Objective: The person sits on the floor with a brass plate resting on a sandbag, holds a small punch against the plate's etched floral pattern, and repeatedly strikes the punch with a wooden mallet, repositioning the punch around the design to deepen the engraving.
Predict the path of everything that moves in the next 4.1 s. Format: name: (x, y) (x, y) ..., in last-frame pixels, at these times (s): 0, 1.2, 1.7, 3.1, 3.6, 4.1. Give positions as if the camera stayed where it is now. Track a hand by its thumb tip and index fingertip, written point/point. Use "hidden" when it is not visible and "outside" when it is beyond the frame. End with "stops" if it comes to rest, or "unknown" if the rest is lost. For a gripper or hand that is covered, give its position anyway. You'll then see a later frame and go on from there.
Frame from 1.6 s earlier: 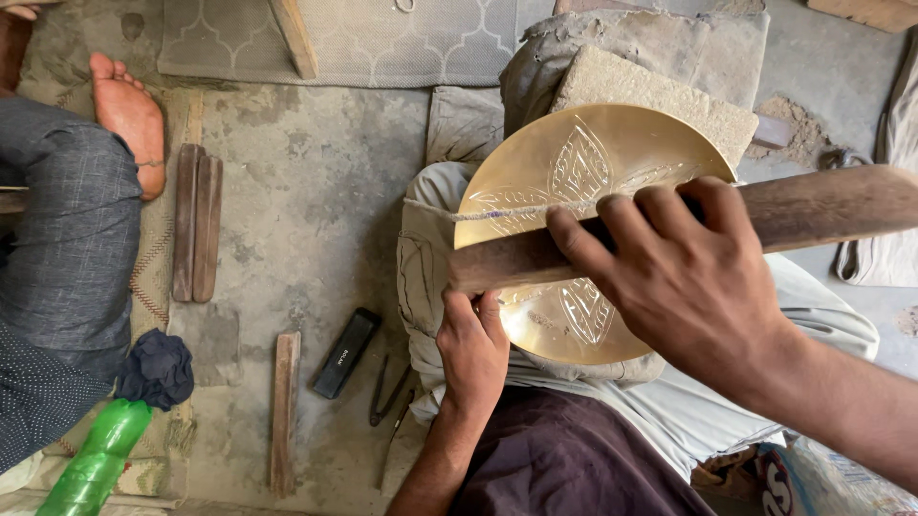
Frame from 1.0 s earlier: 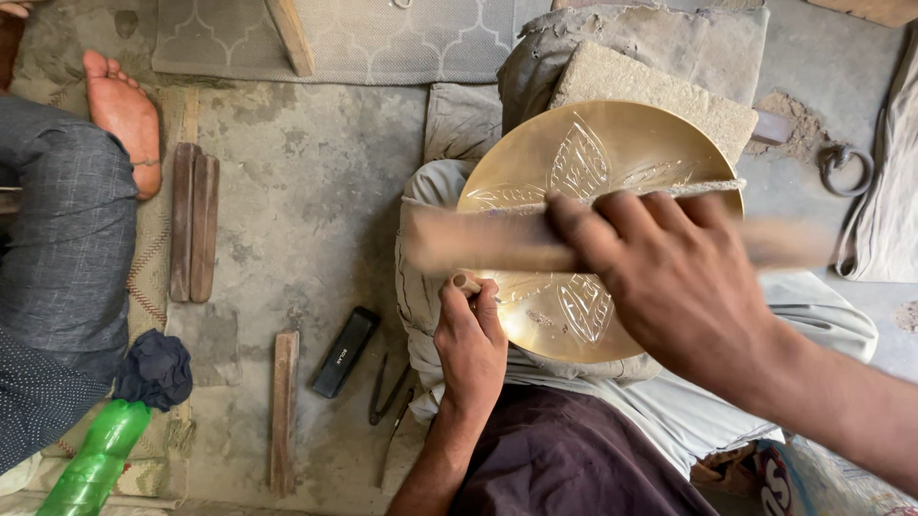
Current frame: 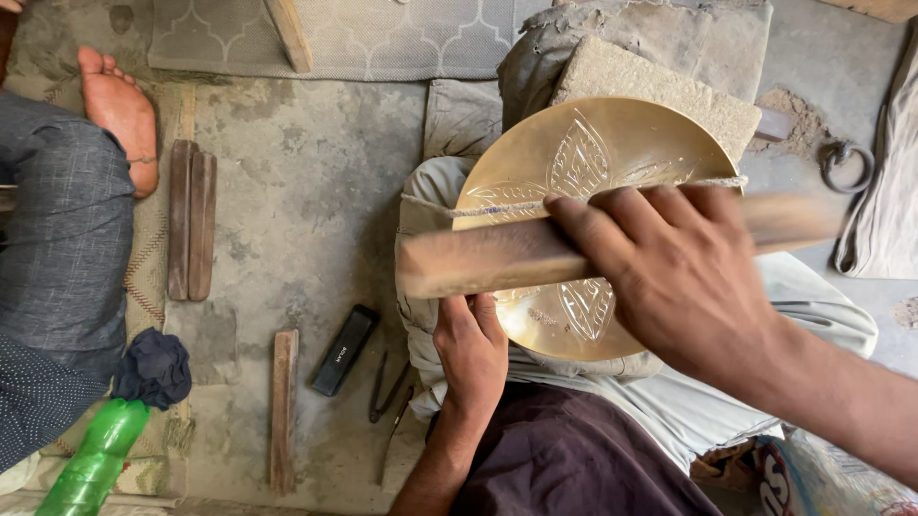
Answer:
long wooden mallet: (620, 242) (852, 254) (788, 379) (743, 241) (714, 213) (724, 206)
small engraving punch: (470, 301) (395, 287) (465, 280) (511, 229) (506, 239) (504, 253)
left hand: (486, 289)/(473, 279) (409, 283)/(400, 271) (482, 279)/(475, 287) (531, 244)/(514, 243) stops
right hand: (612, 241)/(568, 191) (785, 298)/(844, 289) (751, 367)/(768, 363) (719, 285)/(772, 219) (685, 222)/(651, 149) (681, 213)/(644, 140)

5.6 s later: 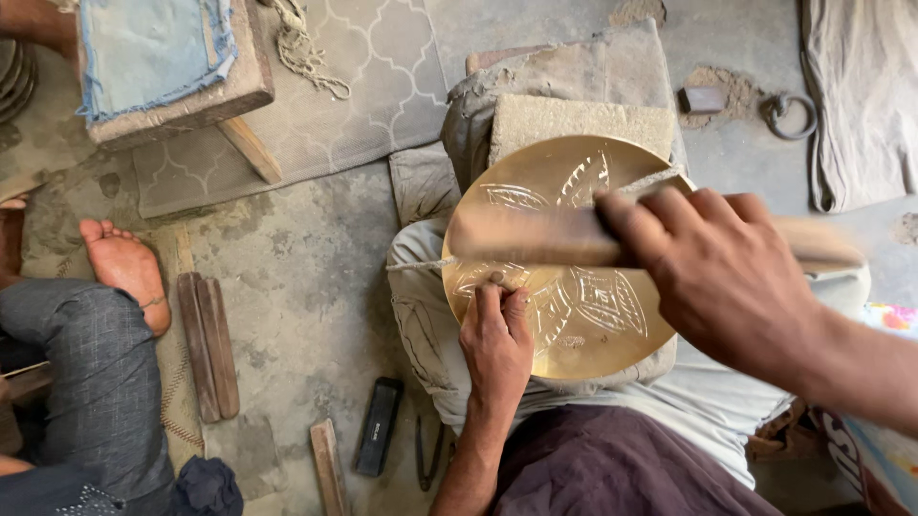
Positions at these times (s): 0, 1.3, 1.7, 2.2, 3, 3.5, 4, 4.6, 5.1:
long wooden mallet: (653, 239) (608, 221) (688, 211) (625, 246) (706, 259) (690, 237) (693, 233) (684, 251) (690, 248)
small engraving punch: (501, 282) (501, 290) (503, 296) (504, 290) (507, 300) (507, 299) (505, 311) (503, 306) (501, 315)
left hand: (522, 289)/(507, 283) (522, 294)/(502, 284) (522, 295)/(506, 284) (525, 297)/(509, 295) (523, 297)/(512, 293) (527, 305)/(514, 310) (522, 305)/(508, 311) stops
right hand: (664, 244)/(615, 200) (638, 236)/(602, 165) (664, 222)/(613, 190) (675, 244)/(629, 200) (671, 267)/(625, 219) (678, 241)/(646, 186) (640, 249)/(596, 206) (639, 261)/(604, 217) (672, 260)/(618, 219)

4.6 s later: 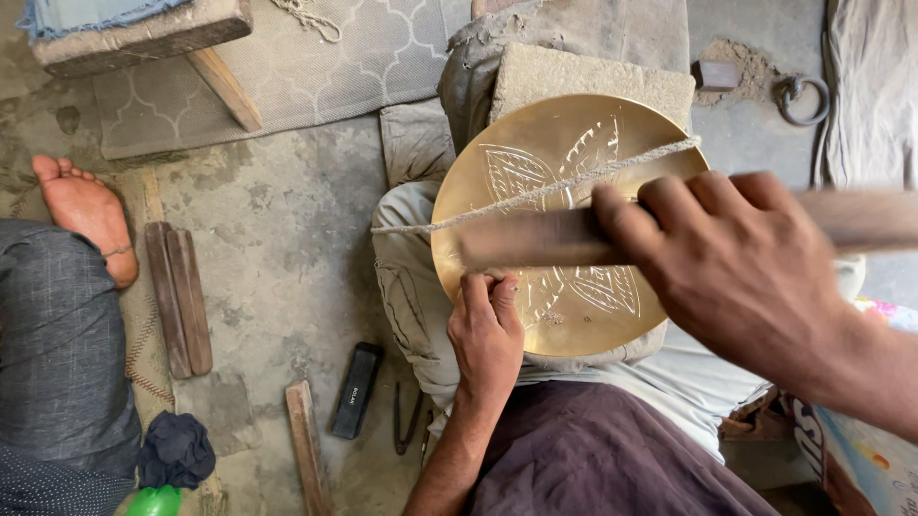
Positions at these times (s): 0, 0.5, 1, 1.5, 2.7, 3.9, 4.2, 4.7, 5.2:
long wooden mallet: (688, 229) (693, 227) (690, 195) (680, 201) (625, 204) (600, 206) (642, 210) (671, 212) (657, 216)
right hand: (639, 237)/(607, 188) (673, 238)/(621, 191) (638, 209)/(589, 161) (625, 211)/(575, 166) (638, 207)/(591, 179) (621, 207)/(590, 164) (618, 225)/(590, 184) (622, 234)/(593, 181) (628, 226)/(598, 180)

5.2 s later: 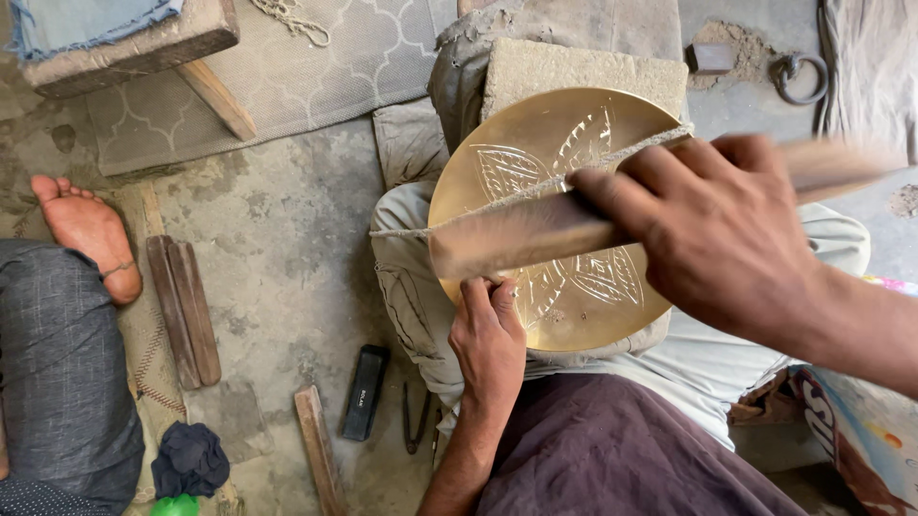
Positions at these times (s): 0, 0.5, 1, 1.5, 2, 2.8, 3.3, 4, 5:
long wooden mallet: (656, 206) (696, 207) (787, 196) (788, 303) (781, 299) (668, 188) (684, 163) (667, 163) (614, 179)
small engraving punch: (491, 282) (494, 285) (378, 308) (415, 318) (437, 315) (491, 274) (490, 288) (489, 284) (482, 283)
left hand: (511, 282)/(493, 279) (511, 280)/(492, 275) (397, 305)/(378, 301) (437, 314)/(415, 307) (458, 314)/(430, 290) (513, 276)/(490, 279) (511, 284)/(488, 285) (510, 282)/(489, 284) (504, 283)/(489, 289)
right hand: (627, 217)/(594, 172) (632, 227)/(596, 182) (749, 254)/(796, 208) (749, 292)/(758, 293) (741, 291)/(755, 286) (669, 205)/(644, 137) (622, 194)/(580, 166) (618, 194)/(567, 161) (605, 195)/(557, 156)

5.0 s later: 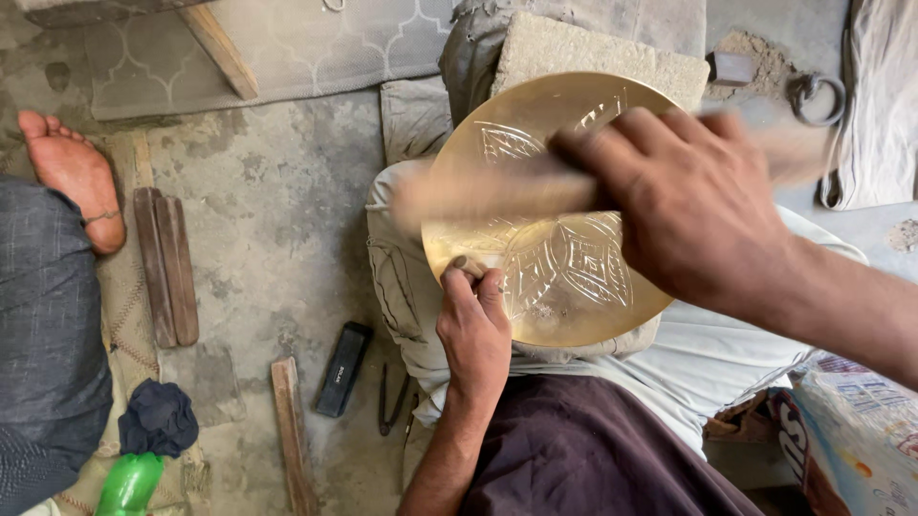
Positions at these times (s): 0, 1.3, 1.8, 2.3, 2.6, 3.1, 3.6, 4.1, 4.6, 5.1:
long wooden mallet: (620, 175) (676, 172) (672, 174) (675, 179) (603, 190) (602, 202) (615, 202) (653, 213) (690, 220) (808, 227)
small engraving punch: (473, 269) (477, 285) (477, 283) (474, 277) (473, 271) (476, 271) (479, 270) (482, 270) (484, 282) (358, 282)
left hand: (496, 272)/(480, 277) (497, 275)/(478, 272) (499, 275)/(480, 284) (496, 277)/(475, 279) (496, 275)/(478, 276) (499, 279)/(477, 272) (502, 279)/(480, 268) (504, 282)/(484, 269) (507, 284)/(487, 273) (375, 279)/(362, 273)
right hand: (608, 191)/(563, 145) (613, 197)/(577, 161) (609, 191)/(562, 154) (606, 214)/(574, 165) (622, 200)/(571, 156) (624, 205)/(586, 157) (628, 207)/(581, 176) (633, 225)/(598, 186) (634, 227)/(602, 185) (746, 293)/(800, 250)

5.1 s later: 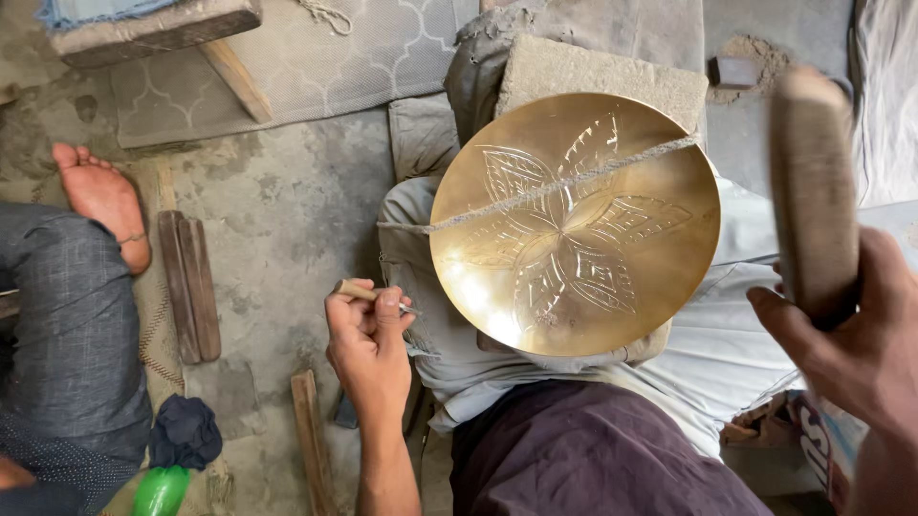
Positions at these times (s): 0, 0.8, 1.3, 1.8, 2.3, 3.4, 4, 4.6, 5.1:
long wooden mallet: (818, 229) (714, 276) (742, 256) (710, 233) (754, 211) (714, 173) (752, 221) (699, 199) (697, 207)
small engraving punch: (373, 297) (461, 303) (433, 313) (528, 245) (529, 256) (533, 249) stops
left hand: (389, 294)/(376, 287) (475, 298)/(469, 303) (449, 315)/(435, 305) (549, 263)/(533, 241) (550, 268)/(531, 251) stops
right hand: (757, 297)/(811, 252) (668, 285)/(694, 262) (688, 278)/(716, 253) (712, 266)/(736, 203) (722, 211)/(713, 161) (708, 219)/(701, 174) (726, 222)/(711, 177) (714, 231)/(730, 170) (718, 238)/(725, 189)

